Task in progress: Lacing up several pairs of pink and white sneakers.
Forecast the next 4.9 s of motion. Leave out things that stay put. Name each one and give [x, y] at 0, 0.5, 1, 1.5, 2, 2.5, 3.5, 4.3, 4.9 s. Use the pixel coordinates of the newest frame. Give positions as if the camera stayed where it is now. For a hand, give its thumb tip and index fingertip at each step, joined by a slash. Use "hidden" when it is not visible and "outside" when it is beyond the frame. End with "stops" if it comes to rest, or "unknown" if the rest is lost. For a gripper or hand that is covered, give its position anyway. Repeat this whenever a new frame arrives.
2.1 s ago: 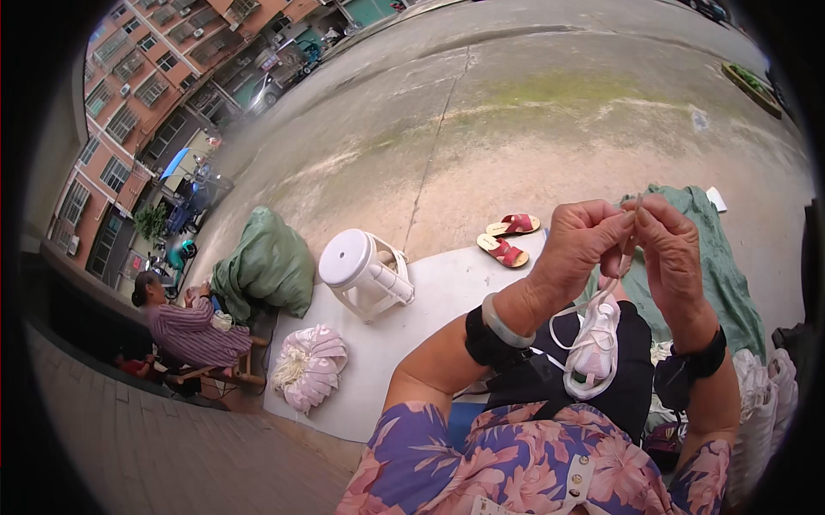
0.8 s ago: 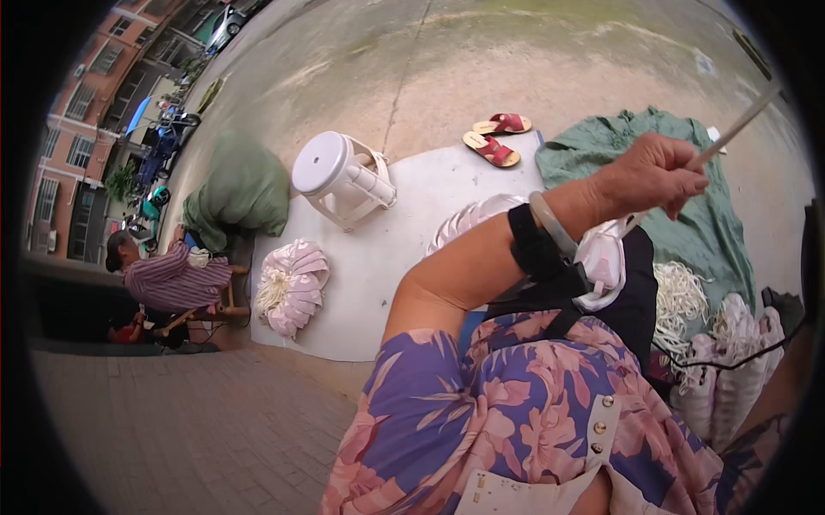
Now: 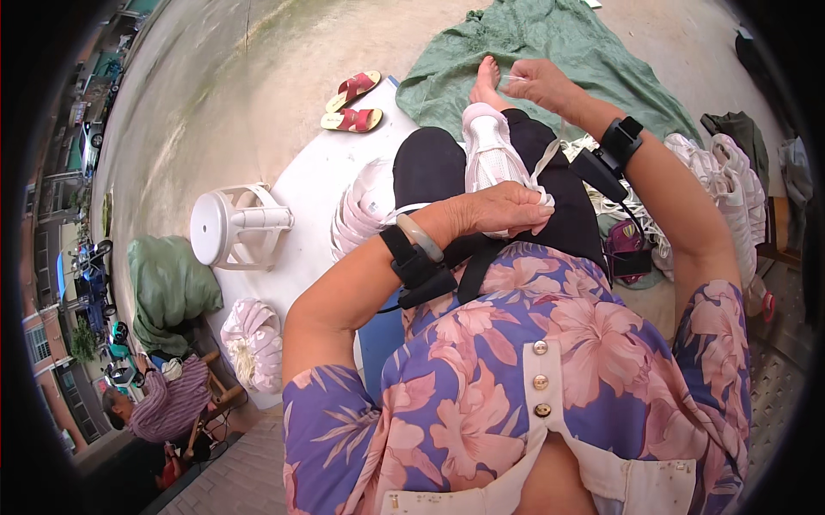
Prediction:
white shoelace: [541, 174] [547, 196] [570, 192] [546, 155] [577, 154] [532, 218] [521, 192] [525, 136] [593, 168]
left hand: [551, 215]/[530, 236] [557, 207]/[538, 232] [575, 206]/[564, 223] [560, 156]/[559, 171] [579, 171]/[570, 177] [527, 238]/[527, 235] [558, 300]/[550, 287] [494, 261]/[525, 244] [476, 203]/[491, 187]
right hand: [497, 87]/[514, 90] [479, 131]/[495, 124] [505, 122]/[516, 120] [546, 137]/[547, 138] [513, 190]/[506, 181] [545, 219]/[538, 216] [499, 168]/[498, 158] [614, 105]/[589, 93] [726, 209]/[708, 188]

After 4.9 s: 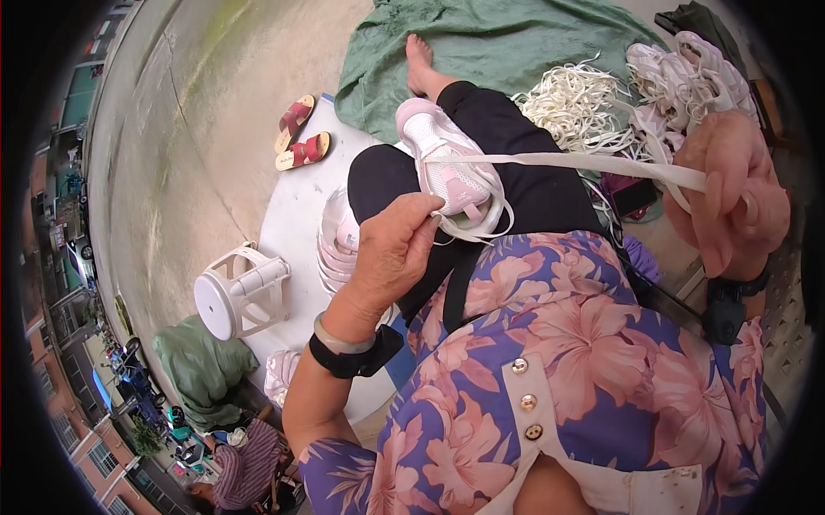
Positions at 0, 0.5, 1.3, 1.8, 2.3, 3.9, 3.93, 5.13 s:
white shoelace: [541, 160] [511, 119] [391, 204] [425, 162] [421, 160] [435, 152] stops
left hand: [432, 224]/[441, 202] [461, 181]/[467, 159] [312, 265]/[319, 268] [415, 188]/[411, 170] [422, 173]/[419, 164] [221, 336]/[220, 336] [216, 340]/[215, 341] [406, 187]/[408, 191]
right hand: [741, 198]/[710, 167] [631, 109]/[620, 93] [468, 154]/[463, 142] [447, 150]/[466, 148] [437, 152]/[445, 143] [662, 89]/[661, 89] [656, 90]/[657, 92] [452, 135]/[452, 143]

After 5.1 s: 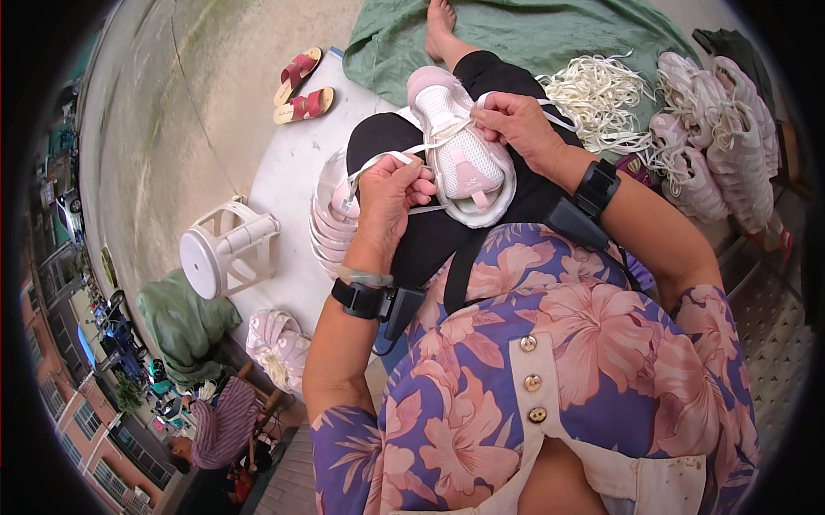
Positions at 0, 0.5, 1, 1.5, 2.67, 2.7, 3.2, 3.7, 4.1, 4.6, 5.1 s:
pink and white sneaker: [462, 147] [461, 145] [472, 136] [476, 135] [470, 131] [471, 131] [468, 131] [463, 129] [461, 130] stops
white shoelace: [451, 131] [451, 135] [453, 128] [456, 126] [429, 129] [429, 128] [427, 127] [427, 122] [425, 123] [451, 127] [467, 120]
left hand: [416, 159]/[419, 163] [418, 154]/[421, 166] [426, 134]/[424, 151] [424, 132]/[424, 145] [442, 151]/[433, 153] [441, 150]/[433, 152] [441, 151]/[439, 149] [444, 144]/[444, 137] [442, 145]/[441, 140] [434, 146]/[435, 136] [432, 152]/[429, 145]
right hand: [475, 111]/[472, 119] [473, 125]/[480, 120] [480, 121]/[487, 119] [482, 118]/[494, 112] [452, 147]/[455, 143] [452, 146]/[454, 142] [449, 148]/[452, 142] [453, 138]/[448, 132] [450, 138]/[451, 135] [489, 135]/[497, 136] [637, 164]/[642, 166]

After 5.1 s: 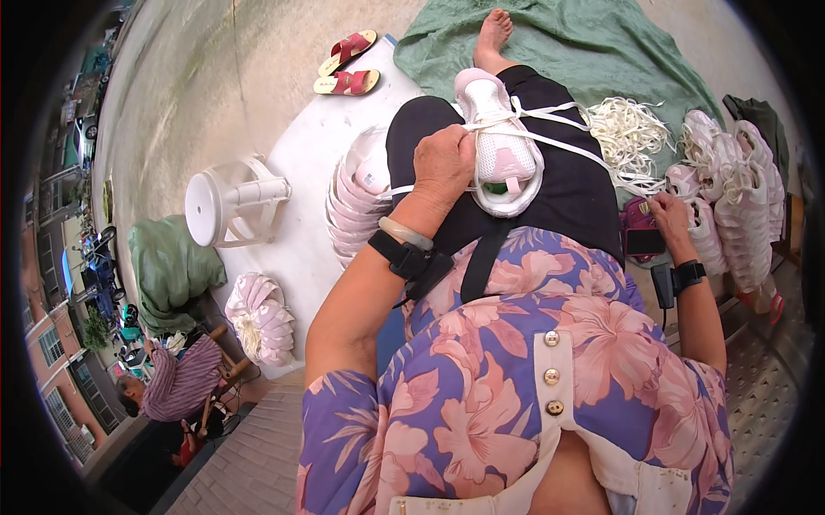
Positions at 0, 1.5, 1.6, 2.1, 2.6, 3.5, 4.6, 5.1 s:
white shoelace: [505, 125] [507, 128] [512, 126] [511, 125] [518, 130] [488, 129] [500, 126] [487, 134]
left hand: [470, 142]/[469, 136] [472, 138]/[470, 128] [471, 131]/[470, 119] [499, 134]/[495, 127] [504, 131]/[499, 124] [410, 158]/[404, 142] [477, 141]/[483, 122] [434, 176]/[444, 152]
right hand: [651, 202]/[654, 206] [628, 188]/[630, 185] [599, 164]/[601, 149] [519, 148]/[519, 127] [523, 148]/[526, 130] [512, 116]/[515, 109] [530, 122]/[526, 115] [522, 126]/[513, 120]

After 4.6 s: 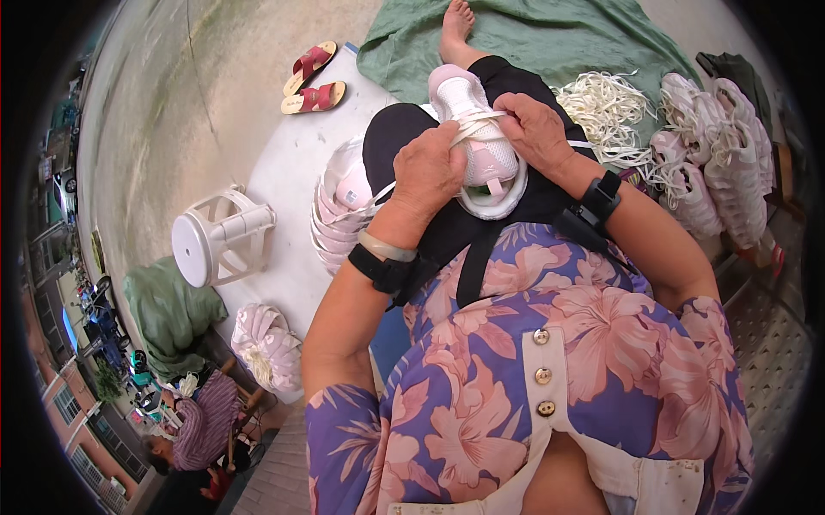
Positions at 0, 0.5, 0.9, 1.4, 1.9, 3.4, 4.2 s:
white shoelace: [474, 125] [462, 135] [464, 135] [498, 183] [471, 138] [463, 125] [467, 126]
left hand: [453, 144]/[456, 123] [414, 188]/[421, 162] [415, 183]/[421, 156] [531, 273]/[555, 260] [376, 242]/[380, 218] [427, 147]/[434, 157] [419, 136]/[423, 147]
right hand: [505, 115]/[499, 108] [497, 121]/[487, 115] [507, 127]/[499, 118] [479, 143]/[475, 135] [439, 24]/[426, 27] [491, 123]/[484, 125] [495, 116]/[495, 122]

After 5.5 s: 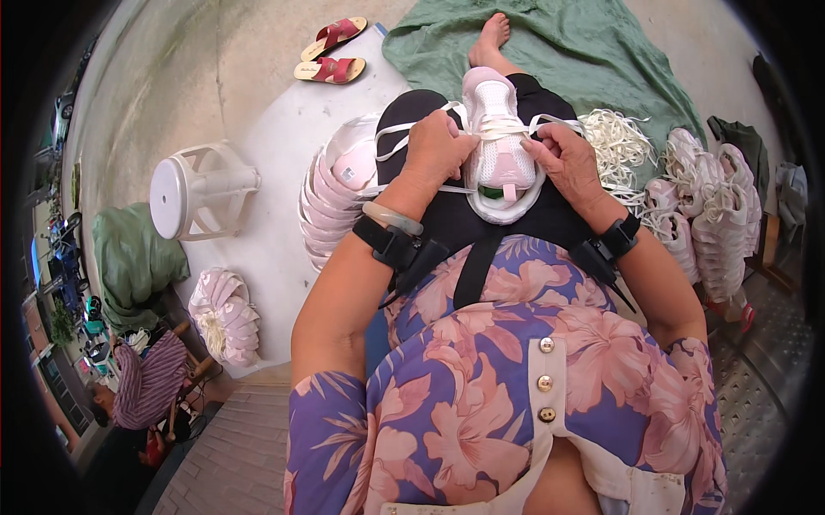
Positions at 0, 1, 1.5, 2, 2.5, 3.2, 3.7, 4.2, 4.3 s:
white shoelace: [498, 129] [474, 133] [512, 135] [504, 131] [510, 136] [620, 184] [503, 140] stops
left hand: [472, 140]/[457, 136] [469, 153]/[468, 132] [466, 143]/[459, 129] [463, 129]/[459, 134] [469, 152]/[471, 134] [647, 170]/[608, 199] [390, 129]/[384, 140] [514, 135]/[514, 165] [511, 134]/[509, 165]
right hand: [528, 144]/[540, 139] [489, 148]/[495, 146] [646, 225]/[649, 224] [554, 164]/[551, 148] [604, 160]/[606, 158] [641, 198]/[647, 187] [564, 165]/[570, 159] [512, 184]/[520, 174] [513, 183]/[520, 174]

